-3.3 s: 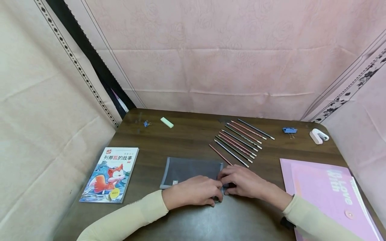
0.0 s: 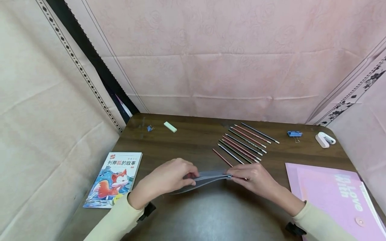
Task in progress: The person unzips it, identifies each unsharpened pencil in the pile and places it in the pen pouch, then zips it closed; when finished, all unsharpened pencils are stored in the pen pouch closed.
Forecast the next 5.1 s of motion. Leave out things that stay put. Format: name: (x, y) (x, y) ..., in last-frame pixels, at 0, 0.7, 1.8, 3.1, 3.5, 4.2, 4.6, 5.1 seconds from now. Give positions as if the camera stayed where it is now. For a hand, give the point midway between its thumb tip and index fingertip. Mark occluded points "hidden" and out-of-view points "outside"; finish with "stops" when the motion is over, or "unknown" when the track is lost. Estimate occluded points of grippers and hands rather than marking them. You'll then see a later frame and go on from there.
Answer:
gray mesh zipper pen pouch: (200, 181) (190, 186) (184, 162) (188, 154) (189, 152) (190, 153) (191, 152) (195, 152)
blue striped pencil: (260, 133) (260, 133) (260, 133) (260, 132) (260, 132) (261, 127) (249, 127) (218, 137)
left hand: (196, 183) (186, 180) (185, 157) (188, 148) (190, 147) (189, 146) (190, 145) (193, 144)
right hand: (227, 176) (227, 171) (263, 122) (257, 131) (256, 131) (257, 125) (247, 124) (218, 133)

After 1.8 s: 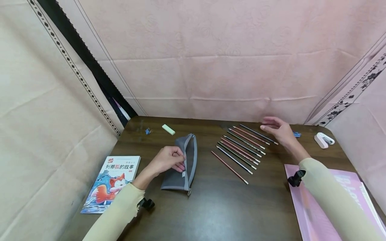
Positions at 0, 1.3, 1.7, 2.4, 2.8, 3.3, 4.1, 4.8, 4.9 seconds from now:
gray mesh zipper pen pouch: (183, 165) (187, 156) (188, 155) (189, 155) (190, 154) (193, 154) stops
blue striped pencil: (258, 134) (258, 134) (259, 134) (259, 128) (247, 128) (216, 139) (200, 146) stops
left hand: (184, 159) (187, 150) (189, 149) (188, 149) (188, 148) (192, 147) (194, 147) stops
right hand: (262, 123) (255, 132) (255, 133) (256, 126) (245, 126) (216, 135) (199, 146) stops

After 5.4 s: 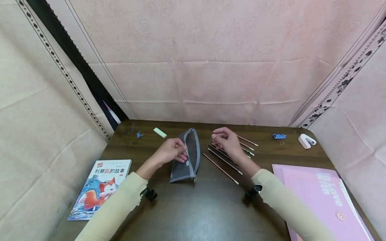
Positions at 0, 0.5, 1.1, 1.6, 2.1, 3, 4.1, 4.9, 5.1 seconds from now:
dark striped pencil: (244, 149) (244, 149) (234, 144) (234, 144) (230, 141) (210, 137) (196, 147) hidden hidden
right hand: (212, 134) (235, 132) (232, 143) (232, 143) (231, 141) (207, 136) (194, 148) (210, 141) (221, 139)

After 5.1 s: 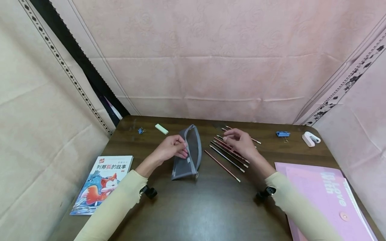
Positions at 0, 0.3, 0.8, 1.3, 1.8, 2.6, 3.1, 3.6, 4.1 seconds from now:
red striped pencil: (232, 147) (232, 147) (234, 147) (233, 147) (233, 146) (211, 137) (200, 143) (198, 145) hidden
right hand: (223, 137) (231, 141) (230, 147) (230, 148) (230, 146) (209, 136) (198, 145) (195, 147) (206, 139)

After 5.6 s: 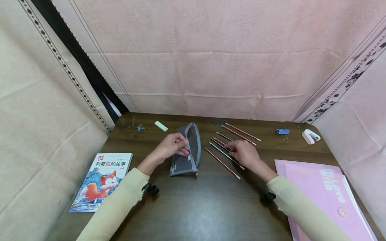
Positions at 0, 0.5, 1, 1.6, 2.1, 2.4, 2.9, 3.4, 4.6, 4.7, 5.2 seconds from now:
dark striped pencil: (229, 151) (229, 150) (222, 139) (207, 138) (201, 140) (198, 142) (196, 144) hidden hidden hidden hidden
right hand: (226, 150) (226, 149) (222, 140) (205, 136) (199, 136) (196, 143) (194, 145) (204, 139) (216, 159) (216, 159) (216, 153)

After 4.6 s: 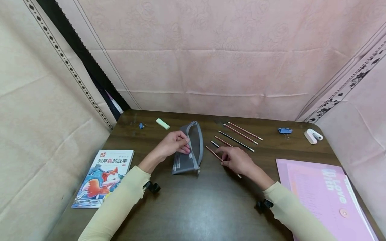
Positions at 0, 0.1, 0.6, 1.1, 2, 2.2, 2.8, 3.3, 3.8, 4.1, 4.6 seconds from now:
red striped pencil: (223, 161) (223, 161) (223, 155) (216, 138) (198, 142) (197, 143) hidden hidden hidden hidden hidden
right hand: (217, 157) (217, 157) (218, 152) (215, 135) (196, 141) (195, 143) (201, 146) (200, 168) (198, 169) (200, 168) (201, 162)

